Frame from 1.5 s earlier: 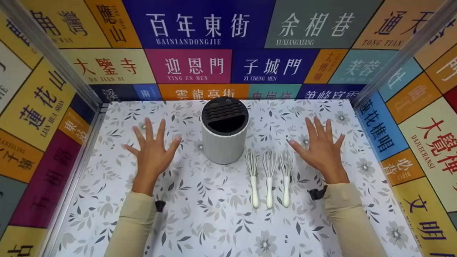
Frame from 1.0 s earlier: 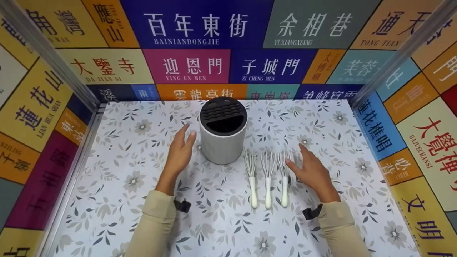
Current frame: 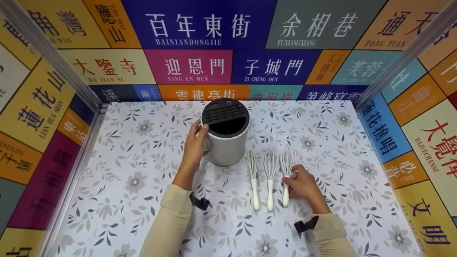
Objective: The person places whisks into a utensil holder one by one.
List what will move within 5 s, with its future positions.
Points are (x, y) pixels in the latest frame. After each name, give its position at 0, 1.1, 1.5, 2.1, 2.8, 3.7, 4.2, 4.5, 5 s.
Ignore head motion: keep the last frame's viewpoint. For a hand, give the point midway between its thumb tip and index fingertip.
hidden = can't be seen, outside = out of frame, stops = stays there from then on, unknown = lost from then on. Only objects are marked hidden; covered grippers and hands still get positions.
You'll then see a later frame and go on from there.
white whisk: (286, 178) (283, 152) (281, 141) (274, 118) (254, 97) (244, 113) (243, 117) (240, 120) (238, 122)
right hand: (291, 171) (286, 146) (285, 134) (277, 113) (258, 94) (252, 100) (249, 99) (245, 104) (243, 108)

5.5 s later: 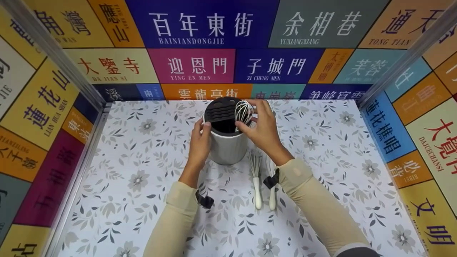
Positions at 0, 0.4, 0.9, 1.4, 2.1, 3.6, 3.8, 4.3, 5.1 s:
white whisk: (273, 183) (273, 183) (273, 183) (273, 183) (273, 183) (273, 170) (272, 169) (268, 163) (258, 147)
right hand: (245, 109) (244, 111) (248, 107) (288, 107) (285, 158) (277, 164) (277, 162) (272, 156) (263, 142)

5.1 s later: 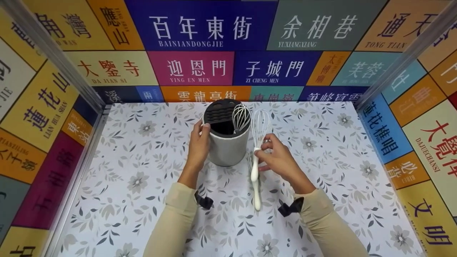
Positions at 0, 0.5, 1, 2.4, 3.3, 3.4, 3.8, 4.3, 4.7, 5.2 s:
white whisk: (257, 148) (255, 132) (250, 125) (231, 101) (230, 110) (230, 111) (227, 120) (224, 124) (220, 126) (220, 126)
right hand: (262, 143) (259, 128) (254, 122) (235, 99) (238, 95) (238, 93) (229, 103) (228, 109) (231, 107) (270, 105)

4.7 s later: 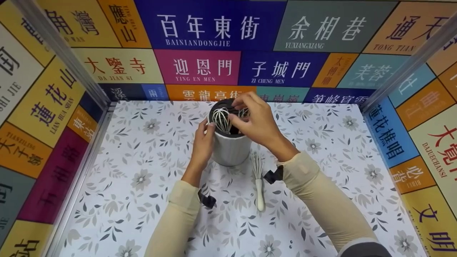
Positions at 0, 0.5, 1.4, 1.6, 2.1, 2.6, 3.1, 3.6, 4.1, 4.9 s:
white whisk: (258, 181) (258, 181) (258, 181) (258, 181) (259, 180) (265, 178) (271, 173) (274, 167) (274, 162) (273, 155)
right hand: (237, 107) (276, 106) (267, 157) (265, 164) (264, 170) (270, 168) (274, 160) (276, 156) (278, 148) (276, 141)

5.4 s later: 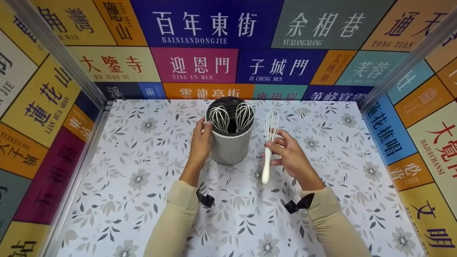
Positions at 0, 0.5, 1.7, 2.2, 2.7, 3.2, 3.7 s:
white whisk: (268, 146) (267, 130) (243, 94) (234, 105) (235, 112) (236, 114) (229, 123)
right hand: (272, 133) (271, 116) (249, 80) (239, 91) (241, 94) (243, 95) (233, 110)

